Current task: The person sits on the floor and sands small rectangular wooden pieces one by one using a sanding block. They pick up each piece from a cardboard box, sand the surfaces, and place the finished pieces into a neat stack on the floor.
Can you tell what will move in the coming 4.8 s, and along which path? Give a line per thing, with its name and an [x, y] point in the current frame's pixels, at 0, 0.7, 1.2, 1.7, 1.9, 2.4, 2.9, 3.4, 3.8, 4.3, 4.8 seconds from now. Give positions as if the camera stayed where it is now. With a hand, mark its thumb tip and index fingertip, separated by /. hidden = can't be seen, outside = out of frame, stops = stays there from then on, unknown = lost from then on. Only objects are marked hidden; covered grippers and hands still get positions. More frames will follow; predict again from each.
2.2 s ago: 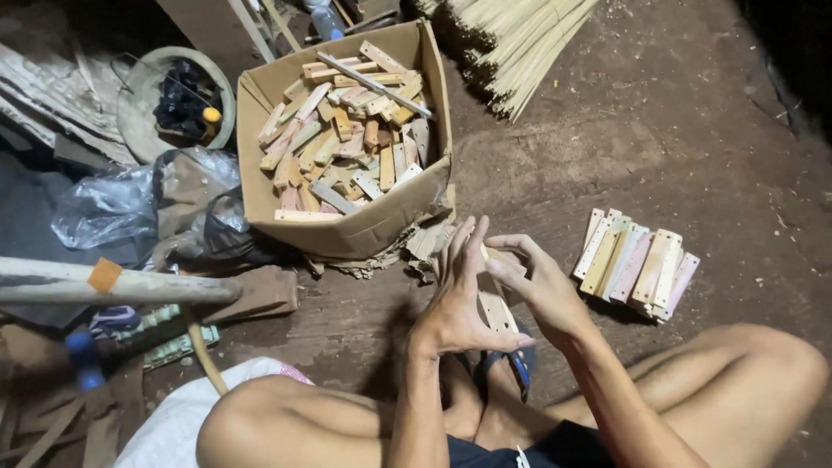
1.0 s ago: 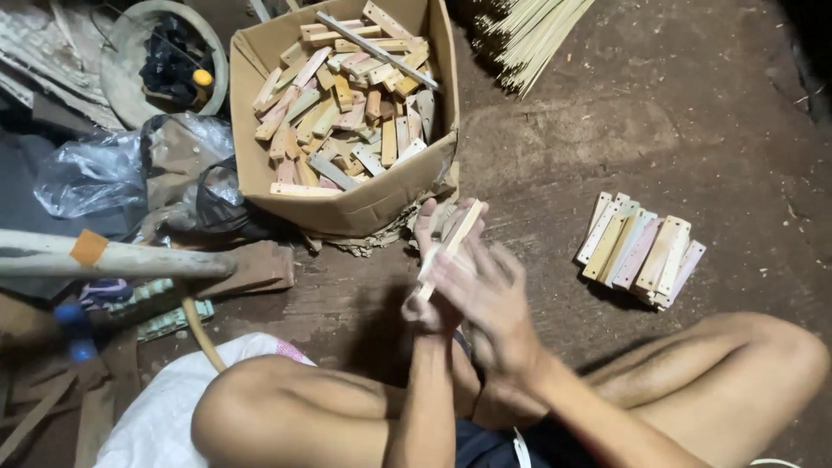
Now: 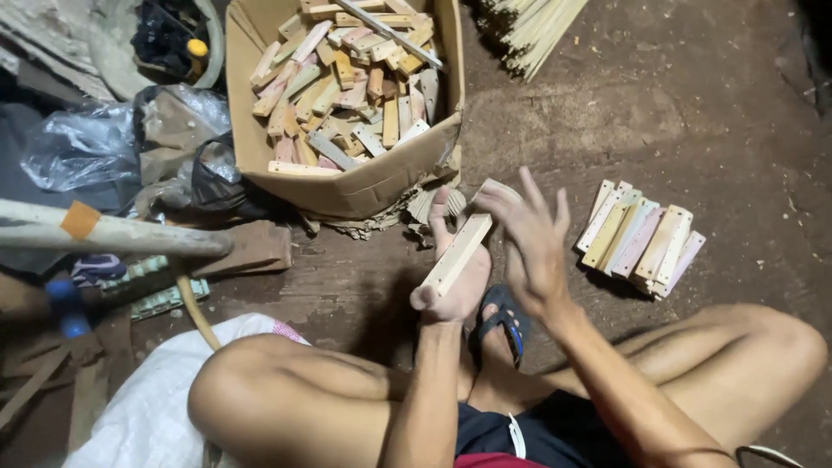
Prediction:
pale wooden slat with drilled holes: [456, 255] [470, 219] [462, 238] [454, 238] [482, 240] [493, 235] [465, 235] [466, 239] [465, 230] [469, 242] [461, 246]
small brown sandpaper pad: [490, 196] [434, 244] [489, 187] [462, 210] [512, 206] [508, 219] [461, 211] [481, 195] [431, 252] [475, 192] [482, 190]
left hand: [425, 307]/[439, 190] [412, 264]/[444, 180] [425, 293]/[442, 191] [442, 294]/[438, 182] [505, 312]/[459, 185] [526, 312]/[460, 173] [453, 277]/[443, 177] [449, 279]/[430, 168] [447, 270]/[435, 169] [455, 283]/[438, 173] [440, 292]/[435, 176]
right hand: [512, 222]/[480, 194] [440, 278]/[438, 239] [506, 245]/[481, 202] [485, 259]/[509, 204] [521, 221]/[507, 189] [497, 228]/[493, 200] [481, 254]/[462, 213] [493, 239]/[473, 202] [483, 264]/[450, 226] [486, 239]/[477, 194] [454, 303]/[435, 250]

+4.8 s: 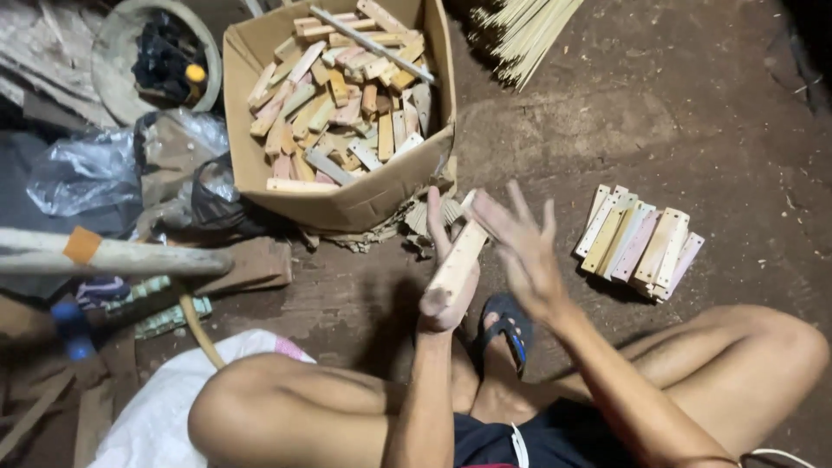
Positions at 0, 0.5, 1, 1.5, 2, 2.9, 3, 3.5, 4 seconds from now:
pale wooden slat with drilled holes: [458, 260] [464, 249] [492, 257] [466, 252] [470, 267] [443, 244] [457, 239] [494, 255] [517, 257]
small brown sandpaper pad: [474, 205] [512, 214] [509, 243] hidden hidden [501, 293] [506, 291] [529, 282] [551, 282]
left hand: [437, 307]/[430, 192] [497, 326]/[417, 188] [518, 338]/[459, 192] [463, 332]/[436, 197] [462, 350]/[436, 200] [404, 289]/[446, 210] [411, 287]/[456, 219] [524, 338]/[491, 213] [538, 336]/[498, 214]
right hand: [450, 318]/[431, 266] [522, 232]/[502, 192] [495, 241]/[482, 223] [502, 264]/[461, 234] [501, 256]/[460, 229] [502, 293]/[478, 245] [460, 326]/[448, 287] [536, 233]/[520, 228] [535, 264]/[520, 242]

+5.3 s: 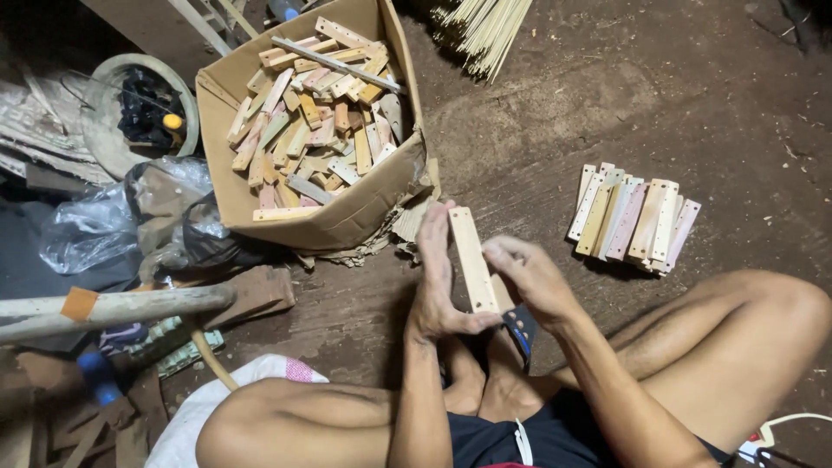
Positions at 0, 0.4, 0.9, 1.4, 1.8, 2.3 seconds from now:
pale wooden slat with drilled holes: [473, 261] [479, 274] [503, 249] [629, 200] [681, 199] [685, 203]
small brown sandpaper pad: [502, 292] [511, 304] [523, 318] [598, 262] [649, 250] [649, 239]
left hand: [503, 326]/[440, 204] [496, 352]/[450, 212] [516, 300]/[471, 198] [606, 228]/[605, 199] [651, 229]/[655, 210] [612, 224]/[618, 210]
right hand: [486, 254]/[479, 257] [495, 271]/[470, 234] [501, 263]/[505, 279] [614, 229]/[621, 226] [665, 219]/[671, 211] [677, 209]/[674, 212]

